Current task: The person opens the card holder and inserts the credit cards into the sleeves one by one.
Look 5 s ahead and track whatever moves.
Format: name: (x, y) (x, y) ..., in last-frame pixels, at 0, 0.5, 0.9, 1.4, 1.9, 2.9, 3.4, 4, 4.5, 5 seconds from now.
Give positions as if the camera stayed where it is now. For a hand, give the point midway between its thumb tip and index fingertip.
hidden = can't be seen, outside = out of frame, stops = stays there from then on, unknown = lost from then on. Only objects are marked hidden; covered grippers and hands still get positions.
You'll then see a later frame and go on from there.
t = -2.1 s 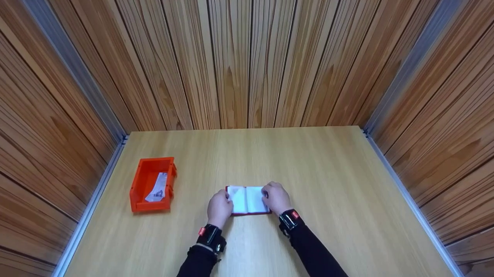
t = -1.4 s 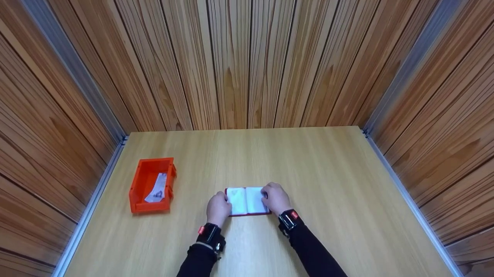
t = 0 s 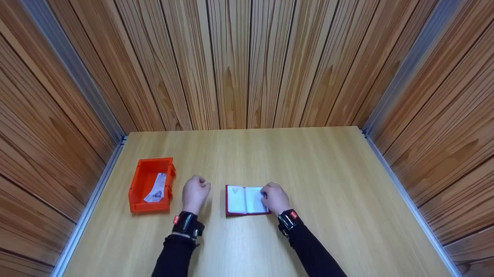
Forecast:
left hand: (211, 183) (189, 176) (168, 174) (159, 180) (160, 189) (161, 193) (163, 191) (162, 192) (161, 192) (159, 188)

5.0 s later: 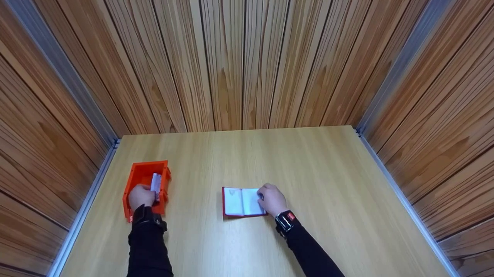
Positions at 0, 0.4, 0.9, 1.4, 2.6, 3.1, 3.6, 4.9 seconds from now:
white credit card: (156, 185) (155, 184) (153, 178) (154, 170) (180, 159) (203, 168) (225, 177) (246, 187)
left hand: (155, 192) (153, 191) (148, 184) (150, 177) (176, 167) (200, 176) (221, 186) (229, 190)
right hand: (263, 198) (262, 198) (262, 198) (263, 198) (262, 198) (260, 193) (251, 181) (257, 185)

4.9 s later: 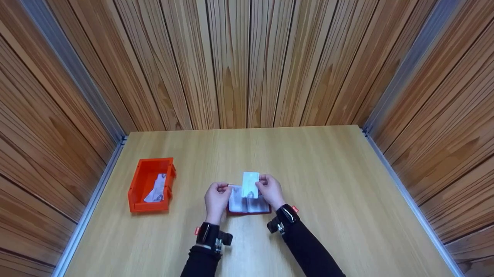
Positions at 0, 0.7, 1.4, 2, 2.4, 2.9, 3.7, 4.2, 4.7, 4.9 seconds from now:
white credit card: (250, 185) (253, 190) (252, 194) (251, 196) (250, 197) (246, 198) (241, 199) (238, 199) stops
left hand: (233, 187) (231, 195) (230, 198) stops
right hand: (261, 182) (264, 186) (262, 189) (260, 192) (260, 192) (257, 194) (252, 195) (249, 195) stops

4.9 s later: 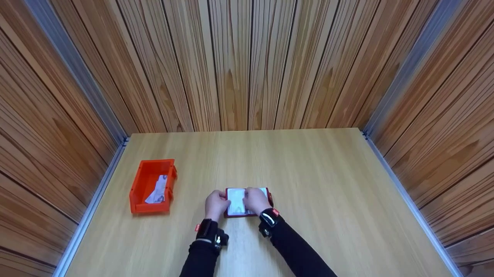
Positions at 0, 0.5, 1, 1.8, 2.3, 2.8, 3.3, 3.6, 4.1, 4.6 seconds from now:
left hand: (231, 200) (230, 201) (230, 201) (231, 201) (230, 201) (231, 201) (231, 200) (231, 200) (241, 196) (253, 205)
right hand: (249, 197) (256, 188) (262, 187) (265, 192) (265, 193) (264, 195) stops

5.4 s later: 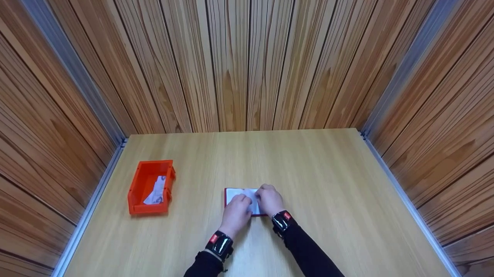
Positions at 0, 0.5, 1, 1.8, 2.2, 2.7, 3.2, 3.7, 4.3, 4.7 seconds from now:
left hand: (255, 208) (253, 208) (251, 205) (241, 201) (235, 203) (231, 206) (229, 208) (230, 208) (222, 197) (202, 183)

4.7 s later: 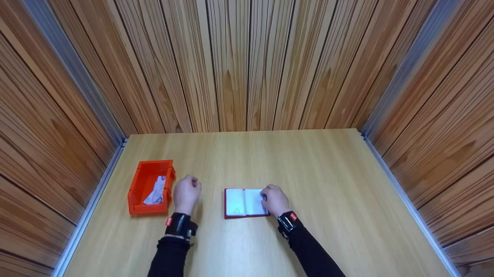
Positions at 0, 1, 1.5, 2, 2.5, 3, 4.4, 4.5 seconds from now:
left hand: (202, 183) (161, 182) (160, 189) (160, 192) (162, 197) stops

